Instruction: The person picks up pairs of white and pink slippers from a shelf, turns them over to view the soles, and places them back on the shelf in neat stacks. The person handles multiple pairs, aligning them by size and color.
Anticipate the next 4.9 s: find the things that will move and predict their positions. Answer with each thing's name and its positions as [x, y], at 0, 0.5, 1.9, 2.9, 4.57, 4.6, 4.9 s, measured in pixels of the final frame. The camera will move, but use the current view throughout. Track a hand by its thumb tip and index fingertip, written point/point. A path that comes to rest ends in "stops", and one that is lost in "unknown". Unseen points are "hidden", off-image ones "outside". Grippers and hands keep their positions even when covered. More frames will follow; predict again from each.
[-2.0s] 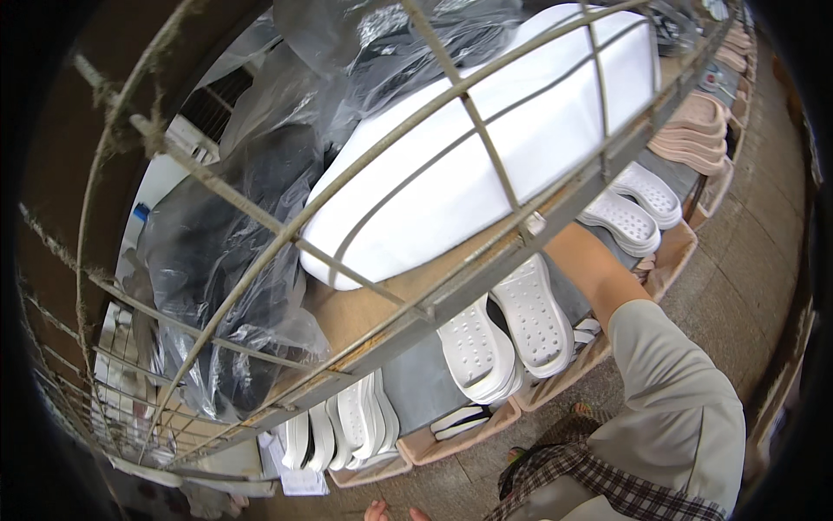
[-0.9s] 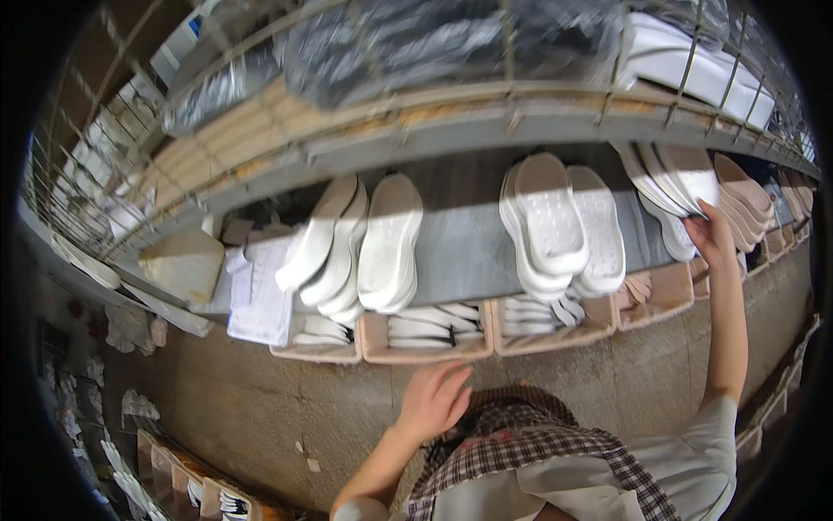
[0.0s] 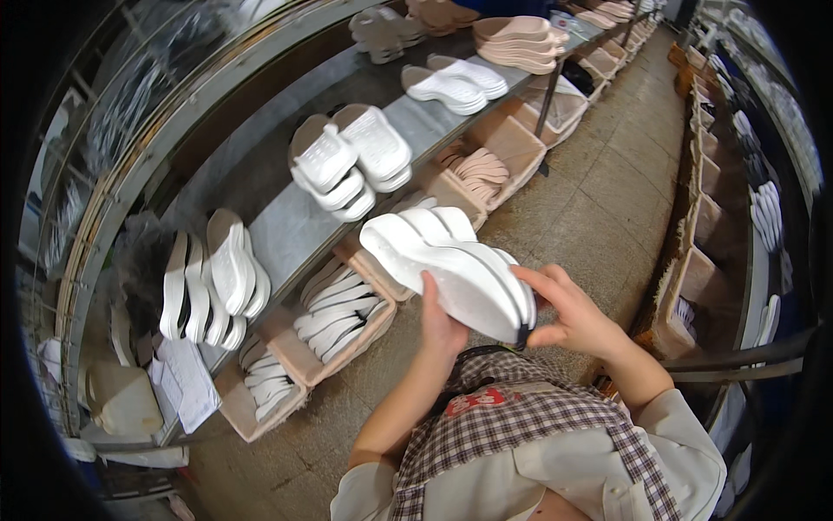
stack of white soles with black tread: [446, 274] [502, 282] [504, 279] [433, 228] [456, 260] [454, 262] [469, 281]
single white sole with black tread: [479, 254] [533, 289] [533, 287] [496, 211] [508, 225] [507, 226] [507, 239]
left hand: [421, 272]/[457, 257] [490, 272]/[519, 266] unknown
right hand: [523, 342]/[516, 273] [529, 246]/[505, 232] [515, 216]/[494, 231] [536, 261]/[509, 220] [536, 278]/[518, 227] [530, 287]/[515, 227] [524, 297]/[504, 245]

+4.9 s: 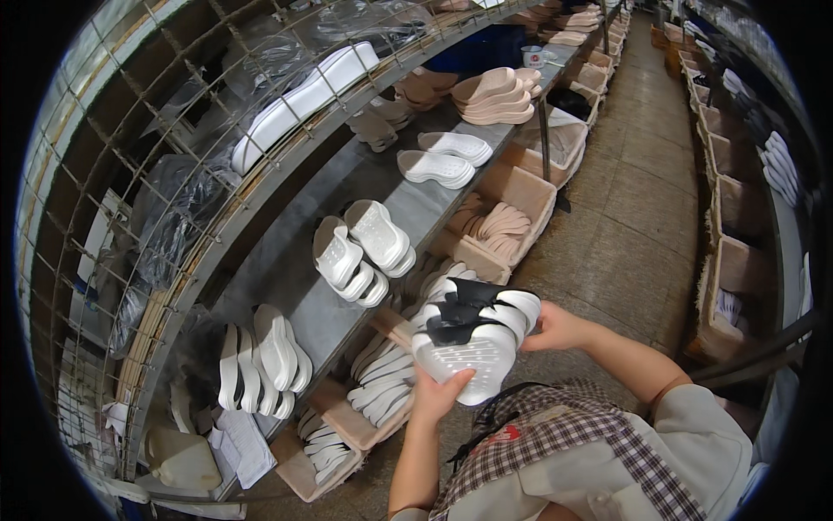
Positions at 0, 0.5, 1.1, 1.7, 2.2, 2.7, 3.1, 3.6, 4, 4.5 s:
stack of white soles with black tread: [469, 345] [474, 360] [418, 353] [476, 332] [409, 341] [399, 347] [464, 340] [437, 353] [424, 360] [387, 414]
single white sole with black tread: [498, 302] [496, 321] [474, 308] [520, 312] [522, 304] [511, 309] [507, 307] [503, 306] [482, 319] [415, 218]
left hand: [472, 369]/[444, 342] [466, 381]/[434, 352] [421, 348]/[439, 333] [458, 326]/[460, 312] [413, 337]/[444, 338] [410, 350]/[431, 313] [430, 345]/[445, 328] [441, 337]/[458, 321] [419, 359]/[439, 338] [371, 410]/[393, 382]
right hand: [519, 352]/[497, 308] [517, 353]/[495, 314] [495, 322]/[469, 292] [528, 306]/[502, 298] [555, 289]/[523, 292] [543, 294]/[509, 299] [523, 314]/[493, 310] [533, 303]/[493, 313] [501, 342]/[479, 311] [423, 201]/[408, 216]

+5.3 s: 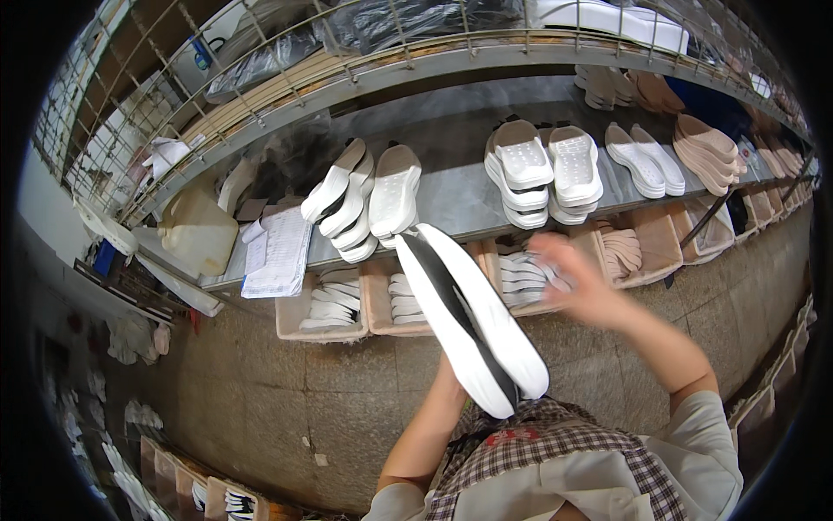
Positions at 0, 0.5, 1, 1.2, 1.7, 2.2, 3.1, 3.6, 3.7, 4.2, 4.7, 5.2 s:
stack of white soles with black tread: [471, 320] [500, 314] [477, 306] [468, 279] [383, 166] [390, 185] stops
stack of white soles with grey tread: [595, 86] [595, 86] [595, 86] [595, 86] [595, 86] [595, 86] [595, 86] [595, 86] [595, 86] [595, 86] [586, 100] [613, 91]
left hand: [471, 308]/[488, 297] [515, 315]/[533, 308] [469, 307]/[460, 287] [446, 301]/[431, 275] [380, 343]/[383, 332] [411, 354]/[415, 347] [564, 380]/[566, 375] [574, 223]/[575, 187] [549, 201]/[549, 167] [625, 136]/[615, 112] [611, 114]/[601, 87] [624, 98]/[624, 100]
right hand: [544, 300]/[538, 252] [567, 333]/[534, 294] [500, 347]/[514, 283] [483, 311]/[497, 258] [384, 141]/[374, 160] [396, 136]/[419, 150] [576, 441]/[577, 430] [635, 438]/[640, 428] [637, 438]/[642, 427] [654, 388]/[657, 381] [654, 363]/[655, 361] [675, 326]/[676, 325]

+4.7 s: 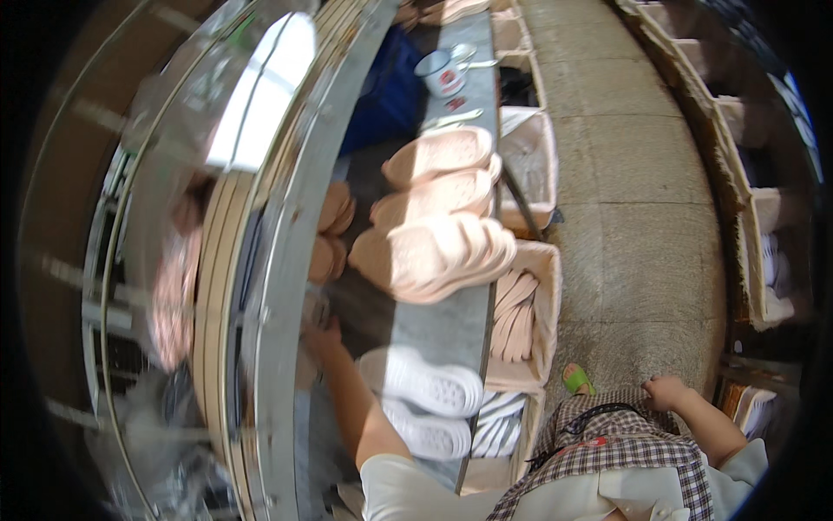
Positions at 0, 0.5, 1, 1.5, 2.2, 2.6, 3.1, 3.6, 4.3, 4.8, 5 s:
stack of white soles with grey tread: [312, 341] [303, 338] [576, 373] [673, 320] [669, 334] [670, 329] [673, 309] [672, 302] [686, 321] [710, 303] [698, 316]
left hand: [335, 316]/[299, 314] [314, 345]/[316, 334] [622, 451]/[580, 428] [642, 317]/[631, 306] [637, 335]/[644, 329] [640, 333]/[639, 321] [647, 329]/[631, 305] [637, 325]/[627, 301] [654, 314]/[660, 294] [647, 383]/[656, 325] [661, 349]/[665, 312]
right hand: [647, 405]/[646, 390] [629, 365]/[629, 355] [656, 361]/[595, 333] [688, 293]/[664, 319] [687, 305]/[667, 335] [687, 301]/[666, 332] [710, 301]/[682, 266] [713, 337]/[691, 276] [724, 300]/[707, 289] [756, 256]/[711, 255] [740, 306]/[692, 277]

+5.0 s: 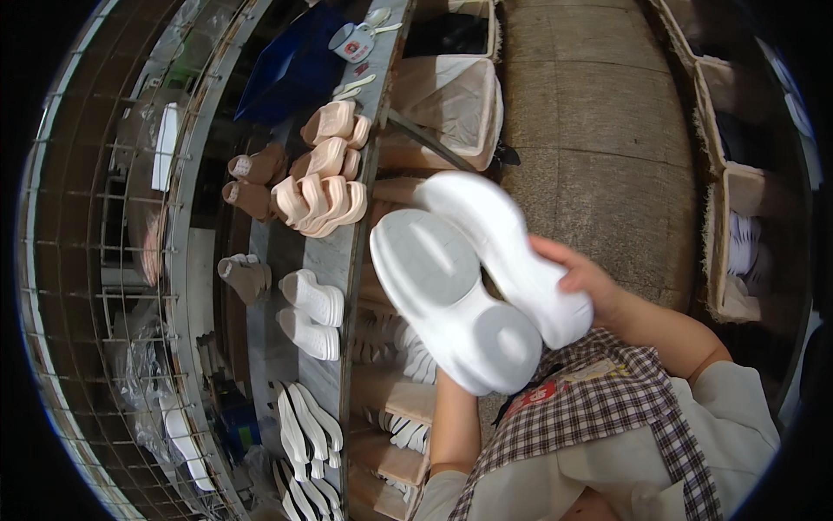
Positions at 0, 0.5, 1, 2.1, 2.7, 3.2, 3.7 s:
stack of white soles with grey tread: [475, 280] [475, 281] [443, 290] [300, 301] stops
stack of white soles with grey tread: [245, 277] [245, 277] [245, 277] [245, 277] [249, 278] [230, 291] [291, 415]
left hand: [432, 301]/[461, 268] [400, 304]/[432, 269] [387, 317]/[413, 276] [279, 300]/[296, 295] [251, 295]/[265, 292] [229, 313]/[236, 303] [351, 456]/[335, 441]
right hand: [558, 288]/[518, 239] [585, 251]/[529, 236] [556, 256]/[501, 240] [489, 307]/[481, 300] [478, 299]/[478, 297] [462, 300]/[462, 293] [450, 343]/[436, 312]

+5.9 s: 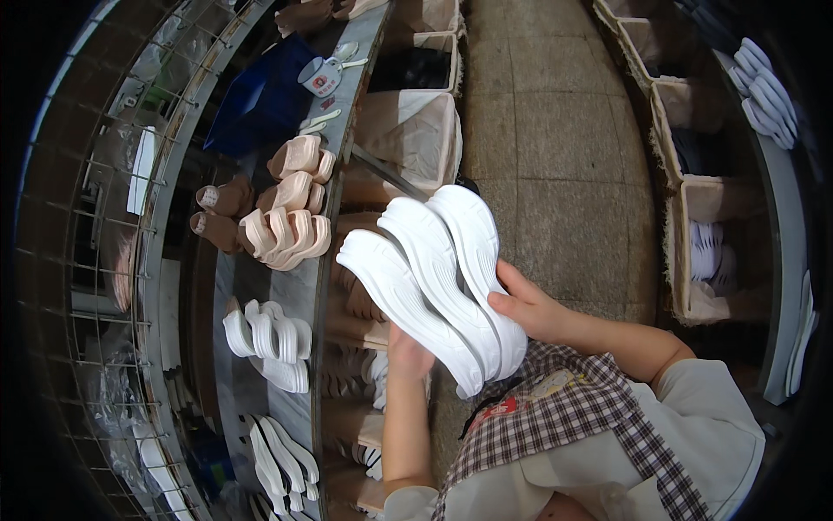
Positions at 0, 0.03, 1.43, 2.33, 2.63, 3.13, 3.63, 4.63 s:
stack of white soles with grey tread: [436, 287] [435, 288] [428, 304] [436, 311] [432, 311] [425, 309] [424, 303] [392, 352]
left hand: [423, 315]/[417, 279] [422, 314]/[419, 280] [394, 319]/[399, 294] [392, 312]/[411, 290] [386, 313]/[406, 292] [403, 308]/[422, 292] [395, 322]/[414, 305] [381, 350]/[387, 337]
right hand: [485, 297]/[475, 255] [485, 300]/[474, 255] [486, 336]/[470, 265] [497, 293]/[479, 288] [494, 282]/[477, 290] [479, 332]/[472, 294] [494, 312]/[462, 272] [470, 340]/[434, 316]

